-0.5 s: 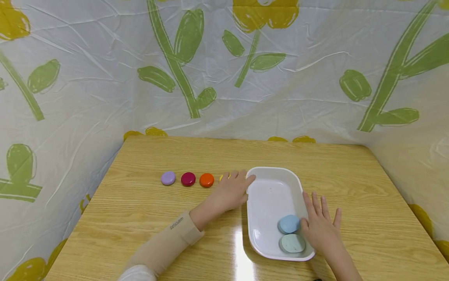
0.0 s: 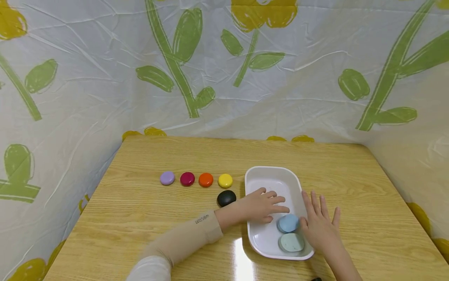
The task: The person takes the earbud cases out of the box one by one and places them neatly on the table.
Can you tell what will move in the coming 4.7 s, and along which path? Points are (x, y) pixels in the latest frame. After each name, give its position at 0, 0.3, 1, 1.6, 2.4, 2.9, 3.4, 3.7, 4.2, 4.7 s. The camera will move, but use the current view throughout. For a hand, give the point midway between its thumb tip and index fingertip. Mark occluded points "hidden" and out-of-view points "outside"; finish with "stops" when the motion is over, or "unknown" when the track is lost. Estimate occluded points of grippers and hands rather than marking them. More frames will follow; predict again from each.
light blue earbud case: (288, 223) (288, 223) (285, 224) (279, 214) (226, 186) (208, 195) stops
left hand: (287, 215) (293, 223) (294, 229) (292, 219) (240, 189) (222, 197) (219, 200) (220, 200) (239, 194) (279, 217)

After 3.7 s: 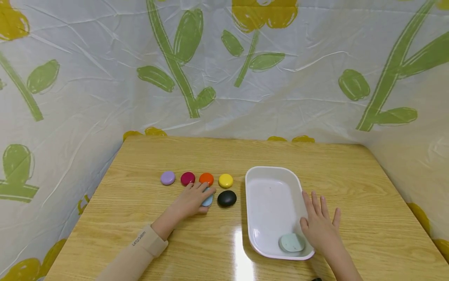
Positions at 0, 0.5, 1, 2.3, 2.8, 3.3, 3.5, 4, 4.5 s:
pale mint earbud case: (292, 242) (292, 242) (292, 242) (290, 243) (278, 225) (229, 191) (211, 189) (189, 193) (190, 196)
left hand: (220, 200) (240, 194) (279, 217) (300, 252) (291, 230) (244, 193) (224, 190) (203, 193) (203, 196)

